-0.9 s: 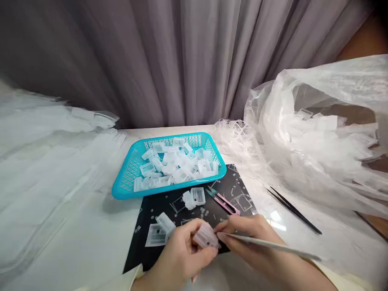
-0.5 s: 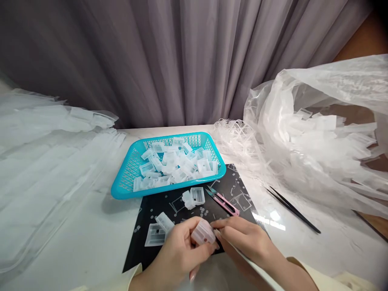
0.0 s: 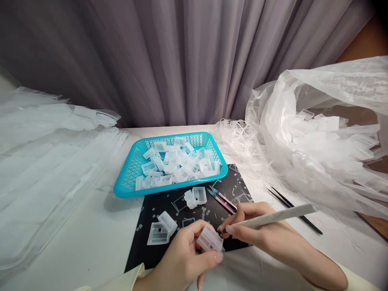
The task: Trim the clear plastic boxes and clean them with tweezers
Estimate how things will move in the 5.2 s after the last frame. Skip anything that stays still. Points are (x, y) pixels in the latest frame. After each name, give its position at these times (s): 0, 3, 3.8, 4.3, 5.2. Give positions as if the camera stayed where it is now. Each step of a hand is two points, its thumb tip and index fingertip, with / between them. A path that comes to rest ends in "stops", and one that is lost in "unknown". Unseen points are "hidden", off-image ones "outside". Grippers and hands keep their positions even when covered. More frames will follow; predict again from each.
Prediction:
white craft knife: (267, 219) (377, 142) (328, 206) (263, 231) (250, 221)
clear plastic box: (158, 234) (162, 235) (170, 245) (182, 259) (188, 249)
clear plastic box: (167, 222) (169, 214) (175, 217) (211, 257) (217, 257)
left hand: (223, 254)/(216, 247) (170, 236)/(177, 214) (174, 228)/(167, 241) (207, 248)/(200, 265) (207, 246)/(198, 256)
right hand: (226, 229)/(244, 237) (345, 136)/(344, 135) (276, 189)/(275, 192) (239, 267)/(249, 262) (231, 246)/(244, 244)

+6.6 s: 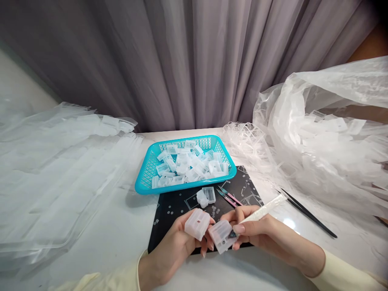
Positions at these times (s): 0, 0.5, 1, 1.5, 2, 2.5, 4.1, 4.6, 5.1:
white craft knife: (259, 214) (255, 217) (255, 213) (256, 231) (261, 215) (271, 206) (362, 126) hidden hidden
clear plastic box: (222, 236) (222, 239) (222, 232) (227, 269) (231, 244) (243, 232) hidden hidden hidden
clear plastic box: (202, 198) (202, 198) (202, 198) (202, 198) (206, 204) (211, 210) (207, 216) stops
clear plastic box: (209, 195) (209, 195) (209, 195) (209, 195) (210, 195) (221, 203) (217, 207) (216, 203) (214, 202)
left hand: (208, 222)/(211, 228) (210, 230)/(211, 236) (210, 231)/(209, 233) (227, 251)/(223, 245) (199, 215)/(217, 202) (223, 204)/(222, 209) (209, 202)/(214, 201) (207, 203)/(209, 200) (206, 203)/(206, 202)
right hand: (236, 230)/(251, 233) (235, 233)/(247, 235) (233, 223)/(250, 229) (249, 263)/(251, 259) (245, 234)/(254, 237) (257, 220)/(265, 225) (338, 124)/(338, 125) unknown

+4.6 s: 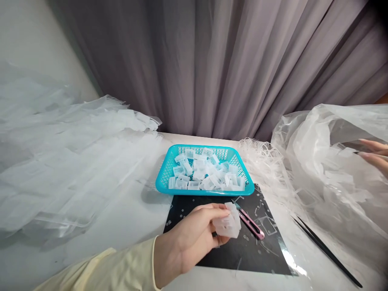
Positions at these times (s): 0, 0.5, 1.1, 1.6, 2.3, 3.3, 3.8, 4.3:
white craft knife: hidden hidden (283, 273) (304, 270) (290, 234) outside outside outside
clear plastic box: (226, 225) (226, 224) (225, 230) (231, 229) (240, 226) hidden hidden hidden

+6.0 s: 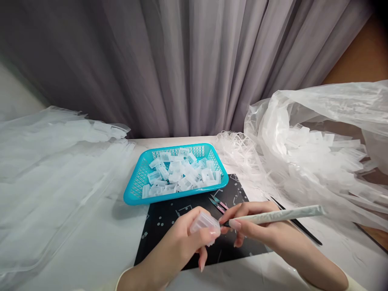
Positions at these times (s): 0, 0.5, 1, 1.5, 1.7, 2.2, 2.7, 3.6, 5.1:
white craft knife: (273, 217) (272, 219) (274, 218) (276, 223) (277, 227) (264, 252) (251, 256) (258, 242) (260, 208)
clear plastic box: (205, 227) (207, 231) (207, 229) (208, 228) (207, 227) (206, 226) (205, 225) (211, 238) (211, 253)
left hand: (220, 224)/(216, 233) (230, 246)/(222, 243) (231, 245)/(220, 240) (229, 243)/(219, 239) (227, 239)/(218, 238) (224, 230)/(219, 236) (221, 230)/(218, 233) (225, 254)/(215, 253) (220, 258)/(213, 256)
right hand: (229, 221)/(237, 241) (227, 228)/(239, 245) (227, 226)/(239, 246) (226, 227)/(239, 246) (227, 227)/(239, 246) (227, 230)/(217, 234) (223, 227)/(219, 242) (228, 215)/(226, 229) (227, 215)/(232, 228)

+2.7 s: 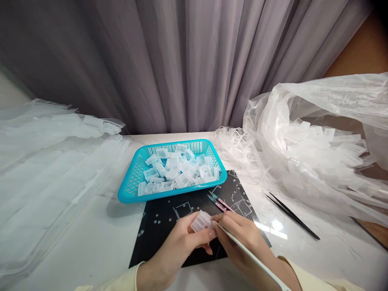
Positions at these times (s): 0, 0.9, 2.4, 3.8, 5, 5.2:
white craft knife: (250, 255) (257, 241) (259, 205) (222, 238) stops
pink thread snips: (220, 203) (220, 203) (220, 203) (228, 207) (207, 229) (207, 229)
clear plastic box: (202, 223) (208, 237) (208, 253) (207, 248) (200, 236) (201, 235)
left hand: (219, 228)/(215, 231) (223, 253)/(212, 252) (217, 258)/(210, 255) (215, 244)/(210, 256) (209, 226)/(205, 244) (209, 226)/(205, 244)
right hand: (221, 225)/(217, 240) (225, 212)/(224, 227) (224, 212)/(230, 225) (237, 212)/(235, 214) (213, 226)/(235, 245) (213, 226)/(232, 245)

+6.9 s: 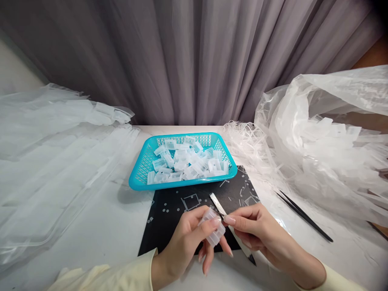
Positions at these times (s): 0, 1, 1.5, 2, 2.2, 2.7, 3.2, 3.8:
pink thread snips: (224, 217) (224, 216) (225, 216) (230, 215) (240, 204) (241, 212) (231, 222) (232, 224)
left hand: (219, 216)/(217, 231) (219, 215)/(219, 231) (221, 217)/(221, 231) (221, 219)/(222, 231) (222, 218)/(220, 226) (216, 213)/(214, 231) (221, 231)/(217, 234) (223, 229)/(219, 232)
right hand: (224, 216)/(235, 240) (224, 219)/(223, 235) (223, 220)/(224, 236) (225, 216)/(231, 234) (237, 200)/(237, 215) (231, 218)/(230, 216) (227, 234)/(229, 244) (229, 234)/(232, 247)

